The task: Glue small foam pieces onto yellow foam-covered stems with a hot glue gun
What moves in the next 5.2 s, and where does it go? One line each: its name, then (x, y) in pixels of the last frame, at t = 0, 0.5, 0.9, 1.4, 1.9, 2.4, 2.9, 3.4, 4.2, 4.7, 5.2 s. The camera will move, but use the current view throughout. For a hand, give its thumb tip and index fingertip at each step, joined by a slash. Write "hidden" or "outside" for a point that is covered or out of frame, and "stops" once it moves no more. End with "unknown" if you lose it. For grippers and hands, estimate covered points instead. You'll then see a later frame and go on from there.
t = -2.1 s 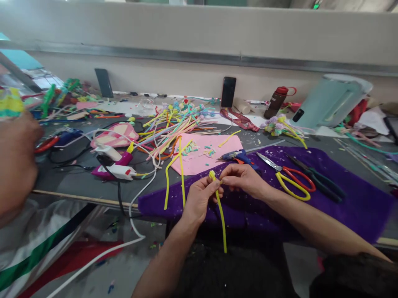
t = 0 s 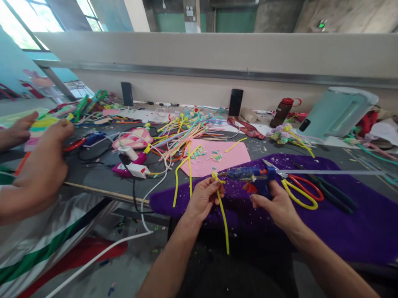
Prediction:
blue hot glue gun: (254, 175) (258, 181) (258, 193) (255, 193) (253, 192) (254, 192) (254, 192) (253, 193) (254, 192) (253, 193) (247, 158)
right hand: (252, 194)/(255, 188) (257, 199)/(254, 192) (259, 211)/(256, 198) (257, 209)/(255, 199) (255, 208)/(254, 197) (255, 209)/(254, 199) (255, 210)/(254, 200) (256, 210)/(253, 199) (257, 210)/(257, 203) (256, 211)/(256, 207) (249, 171)/(251, 164)

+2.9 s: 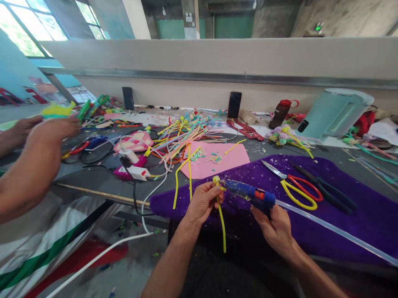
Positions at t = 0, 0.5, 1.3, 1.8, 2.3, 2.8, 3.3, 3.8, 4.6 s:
yellow fuzzy stem with flower bud: (221, 214) (221, 215) (221, 215) (221, 215) (220, 214) (220, 214) (223, 213) (224, 214) (214, 223)
blue hot glue gun: (252, 193) (251, 194) (252, 193) (252, 194) (245, 159) (239, 159) stops
small yellow foam piece: (223, 189) (223, 189) (223, 189) (222, 189) (222, 188) (222, 188) (225, 186) (227, 186) (235, 178)
left hand: (222, 188)/(220, 192) (221, 188)/(220, 192) (221, 188)/(220, 193) (221, 188)/(220, 193) (221, 187)/(220, 191) (220, 187)/(219, 191) (223, 185)/(223, 190) (225, 184)/(224, 189) (227, 186)/(229, 191)
right hand: (254, 211)/(253, 201) (254, 211)/(252, 200) (255, 211)/(255, 204) (255, 211)/(255, 208) (248, 172)/(250, 165) (244, 164)/(245, 162) (233, 185)/(231, 181) (230, 188)/(229, 189) (241, 179)/(238, 179)

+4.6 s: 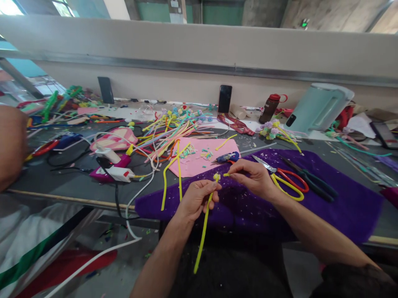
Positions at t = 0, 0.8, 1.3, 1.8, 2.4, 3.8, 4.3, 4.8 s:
yellow fuzzy stem with flower bud: (205, 223) (203, 227) (203, 227) (203, 227) (203, 224) (214, 212) (210, 216) (200, 210)
left hand: (217, 184)/(220, 189) (224, 187)/(225, 195) (223, 188)/(226, 195) (223, 187)/(225, 196) (219, 184)/(222, 191) (214, 183)/(218, 182) (209, 183)/(210, 186) (196, 178)/(197, 182)
right hand: (232, 176)/(229, 177) (231, 184)/(228, 184) (231, 184)/(227, 184) (231, 184)/(227, 185) (239, 178)/(230, 171) (212, 191)/(216, 201) (219, 191)/(222, 195) (222, 151)/(218, 151)

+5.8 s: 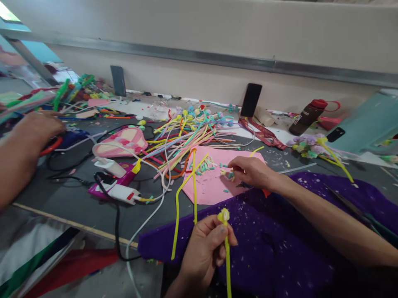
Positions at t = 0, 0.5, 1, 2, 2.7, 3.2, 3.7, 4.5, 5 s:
yellow fuzzy stem with flower bud: (228, 257) (237, 238) (240, 218) (228, 243) (211, 237) (210, 233) (211, 241) (210, 246) (212, 245)
small yellow foam piece: hidden (233, 170) (246, 174) (241, 201) (236, 197) stops
left hand: (229, 225)/(228, 236) (229, 196)/(228, 200) (232, 172)/(230, 173) (235, 199)/(233, 208) (221, 201)/(218, 199) (219, 199)/(213, 195) (218, 199)/(218, 196) (217, 200)/(216, 203) (203, 200)/(204, 199)
right hand: (236, 172)/(229, 170) (238, 173)/(231, 169) (256, 178)/(254, 178) (250, 203)/(247, 204) (291, 181)/(284, 180) (290, 200)/(284, 186) (291, 210)/(283, 198) (291, 211)/(284, 202) (282, 200)/(278, 186)

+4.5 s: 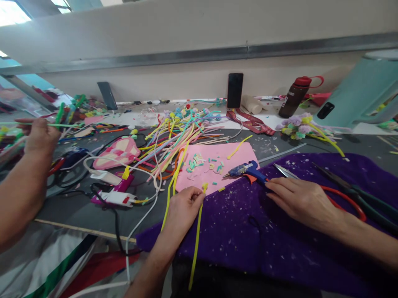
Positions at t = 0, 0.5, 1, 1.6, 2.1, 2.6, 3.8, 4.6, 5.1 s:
yellow fuzzy stem with flower bud: (197, 236) (196, 226) stops
long yellow pipe cleaner: (175, 184) (175, 184) (174, 200) (166, 198) (167, 181) (162, 179) (173, 176) (170, 185) (168, 191)
short yellow pipe cleaner: (239, 146) (239, 146) (239, 146) (239, 146) (239, 146) (235, 153) (241, 132) (251, 136) (251, 136)
left hand: (202, 194)/(204, 197) (187, 196)/(190, 195) (182, 169)/(179, 172) (184, 169)/(181, 172) (180, 157)/(178, 156) (173, 152)/(173, 154) (181, 152)/(182, 154) unknown
right hand: (272, 195)/(267, 187) (267, 185)/(264, 172) (273, 193)/(272, 177) (277, 189)/(275, 177) (272, 173)/(269, 165) (241, 148)/(235, 149) (249, 133)/(249, 133) (322, 185)/(318, 180) (328, 204)/(318, 180)

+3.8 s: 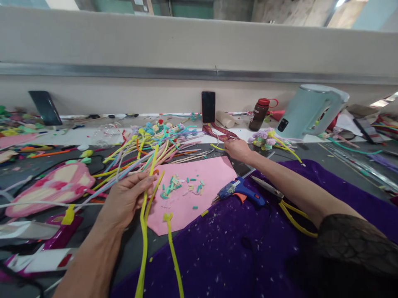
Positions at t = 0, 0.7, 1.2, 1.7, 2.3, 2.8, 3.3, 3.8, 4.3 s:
scissors with red and yellow handles: (283, 199) (290, 197) (289, 201) (268, 193) (230, 179) (237, 187) (233, 199) (225, 212) (227, 215)
long yellow pipe cleaner: (143, 217) (139, 227) (136, 236) (143, 235) (145, 236) (147, 239) (154, 248) (157, 257) (163, 260)
short yellow pipe cleaner: (220, 148) (229, 152) stops
right hand: (227, 149)/(227, 148) (294, 195)/(290, 190) (301, 210)/(290, 189) unknown

